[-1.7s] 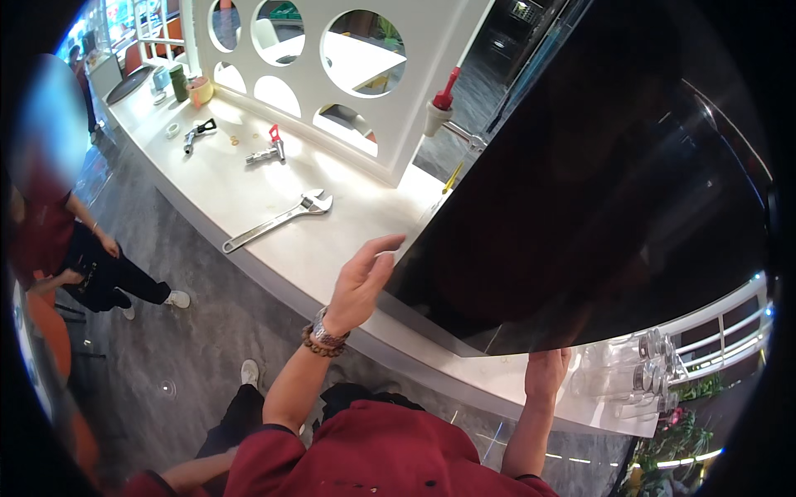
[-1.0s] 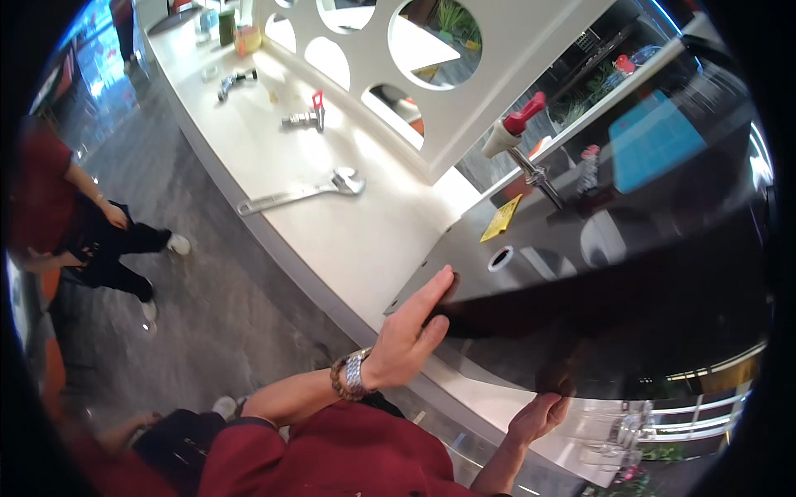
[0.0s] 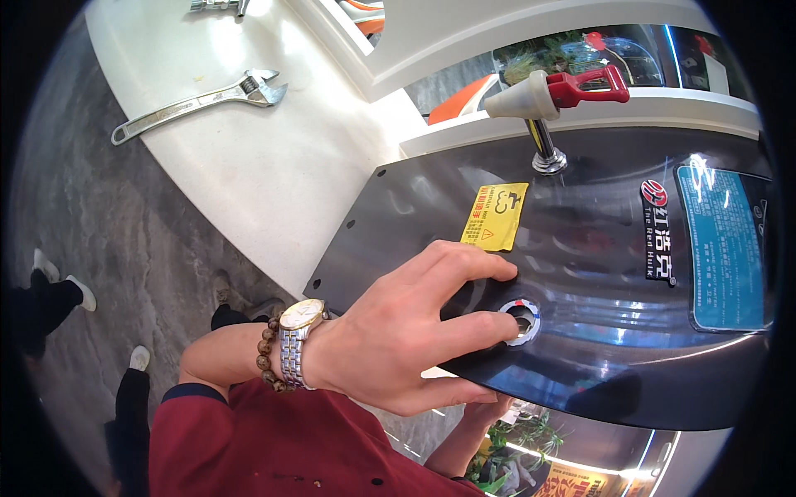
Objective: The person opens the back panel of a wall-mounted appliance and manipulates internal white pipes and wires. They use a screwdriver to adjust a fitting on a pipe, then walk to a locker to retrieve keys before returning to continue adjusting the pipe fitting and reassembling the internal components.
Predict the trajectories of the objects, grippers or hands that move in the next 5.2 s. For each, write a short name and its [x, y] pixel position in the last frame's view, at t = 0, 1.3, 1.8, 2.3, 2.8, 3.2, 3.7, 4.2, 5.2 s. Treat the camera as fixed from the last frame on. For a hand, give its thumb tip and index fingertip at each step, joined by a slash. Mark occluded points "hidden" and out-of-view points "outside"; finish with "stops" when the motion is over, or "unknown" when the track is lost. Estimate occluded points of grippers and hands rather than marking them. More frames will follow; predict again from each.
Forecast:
white flexible pipe with end fitting: hidden [500, 313] [500, 313] [500, 313] [473, 305] [480, 304] [482, 304] [526, 311] [537, 315]
left hand: [484, 388]/[516, 325] [452, 343]/[479, 305] [472, 356]/[464, 285] [408, 370]/[408, 297] [392, 372]/[392, 301] [371, 387]/[371, 319] [349, 347]/[351, 280] [296, 297]/[282, 237] [482, 387]/[499, 371]
right hand: [520, 395]/[520, 362] [479, 343]/[482, 322] [484, 349]/[487, 332] [485, 356]/[499, 338] [449, 321]/[453, 309] [465, 307]/[452, 300] [471, 304]/[466, 294] [486, 331]/[505, 324] [494, 327]/[524, 328]

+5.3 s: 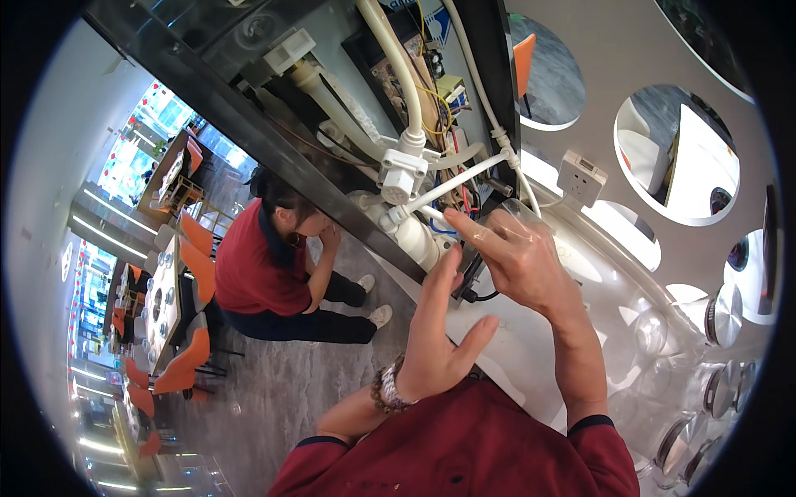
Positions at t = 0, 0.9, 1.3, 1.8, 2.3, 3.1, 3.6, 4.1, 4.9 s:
white flexible pipe with end fitting: [535, 209] [514, 225] [556, 204] [553, 232] [500, 290] [366, 352] [391, 345] [480, 341] [457, 321]
left hand: [484, 318]/[454, 253] [455, 211]/[464, 198] [494, 204]/[504, 197] [540, 317]/[558, 301] [492, 356]/[496, 332] [403, 352]/[401, 329] [409, 345]/[428, 326] [373, 255]/[374, 246] [343, 176]/[341, 173]
right hand: [485, 246]/[454, 212] [558, 234]/[532, 215] [589, 208]/[577, 192] [569, 272]/[562, 255] [426, 386]/[407, 336] [364, 373]/[338, 333] [378, 361]/[368, 334] [388, 367]/[458, 334] [403, 315]/[477, 312]

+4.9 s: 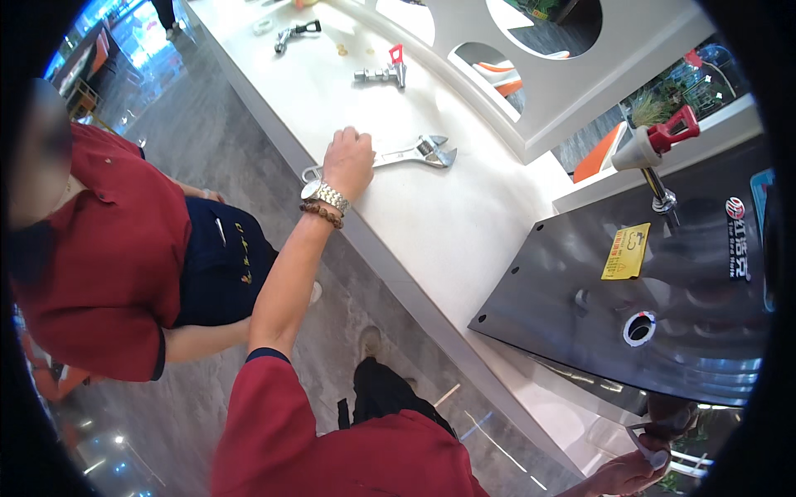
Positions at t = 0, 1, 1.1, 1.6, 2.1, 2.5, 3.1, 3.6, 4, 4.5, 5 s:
white flexible pipe with end fitting: [641, 446] [621, 431] [621, 439] [622, 447] [612, 467] [612, 446] [611, 443] [609, 440] [608, 438] [611, 479] [617, 472]
left hand: [373, 150]/[369, 144] [413, 249]/[421, 238] [446, 317]/[456, 308] [508, 445]/[516, 442] [477, 408]/[483, 402] [341, 108]/[341, 105] [343, 56]/[343, 53] [342, 45]/[336, 45] [481, 396]/[490, 388] [601, 487]/[606, 480] [613, 483]/[608, 475]
right hand: [659, 464]/[667, 448] [633, 464]/[648, 438] [634, 478]/[641, 453] [643, 472]/[650, 462] [613, 485]/[620, 461] [614, 481]/[633, 449] [624, 462]/[627, 459] [612, 460]/[617, 459] [620, 458]/[625, 447] [607, 487]/[616, 470] [614, 474]/[620, 459]

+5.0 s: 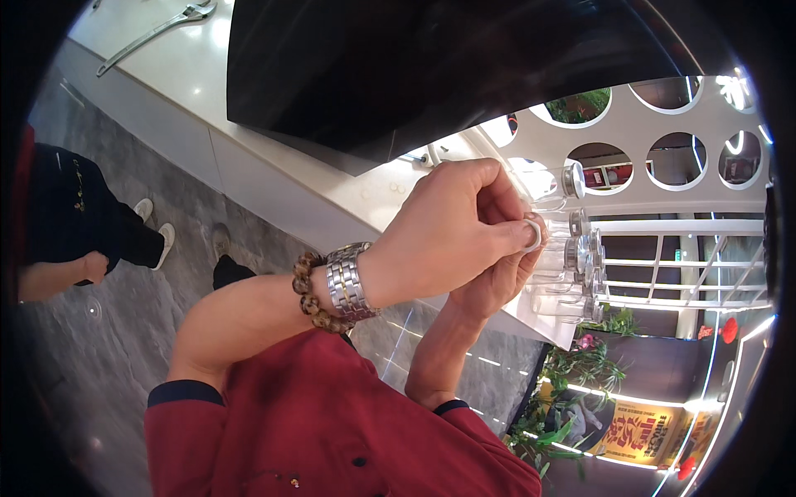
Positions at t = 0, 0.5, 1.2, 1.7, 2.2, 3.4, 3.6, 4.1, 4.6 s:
white flexible pipe with end fitting: [532, 235] [447, 176] [459, 192] [455, 193] [452, 194] [432, 174] [438, 177] [426, 177] [469, 245]
small yellowish washer: [531, 234] [539, 235] [524, 229] [519, 229] [513, 232] [509, 225] [515, 228] [508, 225] [447, 244]
left hand: [528, 231]/[508, 222] [531, 238]/[530, 222] [499, 257]/[526, 227] [496, 262]/[524, 228] [485, 257]/[516, 233] [488, 245]/[508, 226] [499, 249]/[517, 229] [493, 250]/[513, 232] [458, 261]/[477, 226]
right hand: [528, 239]/[521, 213] [520, 247]/[520, 223] [508, 237]/[503, 220] [499, 237]/[503, 222] [505, 240]/[498, 221] [497, 242]/[494, 219] [508, 242]/[506, 217] [497, 240]/[498, 222] [465, 261]/[470, 239]

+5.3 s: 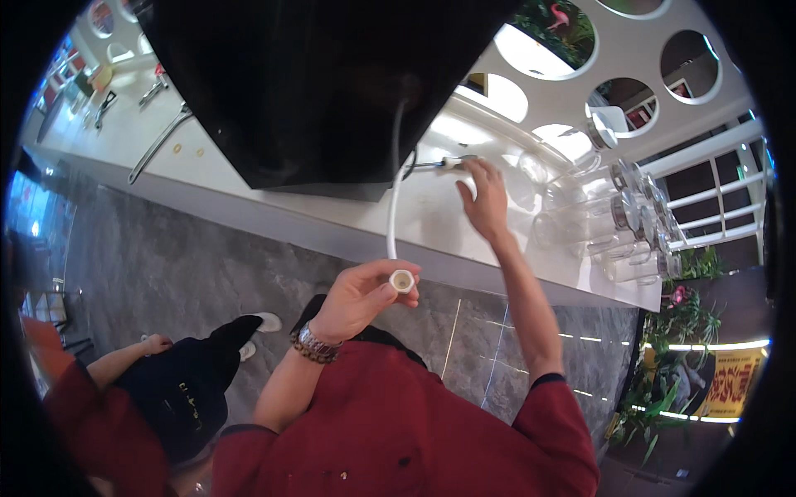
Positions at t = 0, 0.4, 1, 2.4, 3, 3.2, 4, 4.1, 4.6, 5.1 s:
white flexible pipe with end fitting: [392, 230] [382, 218] [421, 210] [429, 206] [439, 213] [425, 221] [405, 236] [405, 237] [446, 210] [447, 203]
gray and white handled screwdriver: [448, 163] [444, 158] [486, 252] [495, 234] [537, 243] [518, 273] [486, 284] [486, 284] [555, 240] [558, 233]
small yellowish washer: [402, 281] [383, 279] [442, 285] [442, 282] [463, 271] [446, 274] [427, 293] [427, 292] [472, 269] [469, 274]
left hand: [394, 287]/[415, 269] [373, 276]/[398, 271] [468, 290]/[448, 269] [467, 274]/[451, 260] [479, 283]/[476, 256] [457, 284]/[457, 261] [437, 300]/[433, 287] [437, 300]/[433, 285] [461, 269]/[471, 263] [452, 257]/[462, 268]
right hand: [462, 184]/[468, 162] [450, 169]/[449, 157] [473, 266]/[472, 250] [509, 201]/[487, 217] [519, 258]/[501, 247] [498, 298]/[492, 274] [484, 305]/[476, 284] [484, 304]/[476, 284] [543, 267]/[548, 258] [551, 265]/[562, 256]

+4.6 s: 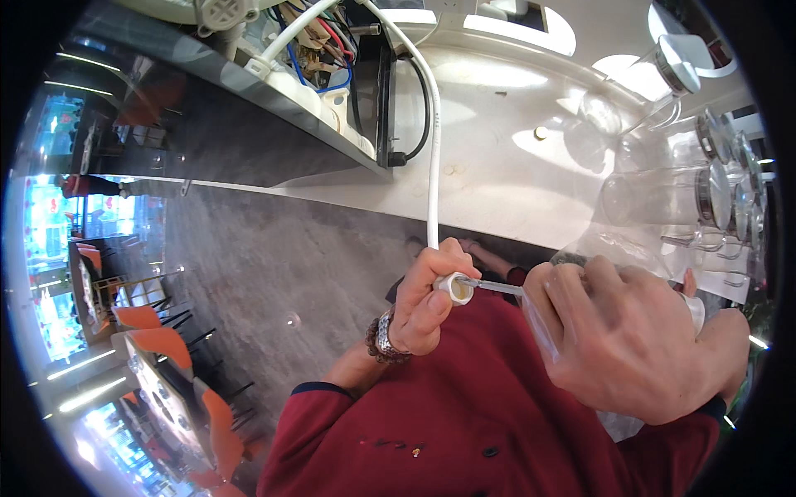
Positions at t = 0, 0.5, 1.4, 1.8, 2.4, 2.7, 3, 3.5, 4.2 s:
white flexible pipe with end fitting: [433, 211] [415, 213] [401, 224] [410, 212] [389, 223] [404, 221] [395, 225] [419, 218] [397, 224]
gray and white handled screwdriver: [547, 296] [508, 329] [499, 323] [482, 307] [481, 312] [488, 319] [483, 311] [487, 309] [481, 295]
small yellowish washer: [460, 290] [437, 307] [411, 310] [430, 298] [407, 306] [422, 306] [417, 305] [441, 296] [405, 307]
left hand: [436, 294]/[469, 277] [405, 290]/[441, 292] [380, 283]/[418, 299] [397, 265]/[428, 288] [380, 276]/[413, 299] [401, 274]/[429, 297] [392, 278]/[424, 298] [415, 268]/[439, 288] [382, 267]/[418, 295]
right hand: [555, 305]/[563, 295] [521, 340]/[533, 338] [528, 351]/[519, 323] [526, 345]/[512, 314] [511, 337]/[500, 312] [529, 352]/[517, 317] [529, 342]/[511, 308] [523, 341]/[528, 323] [526, 315]/[509, 283]

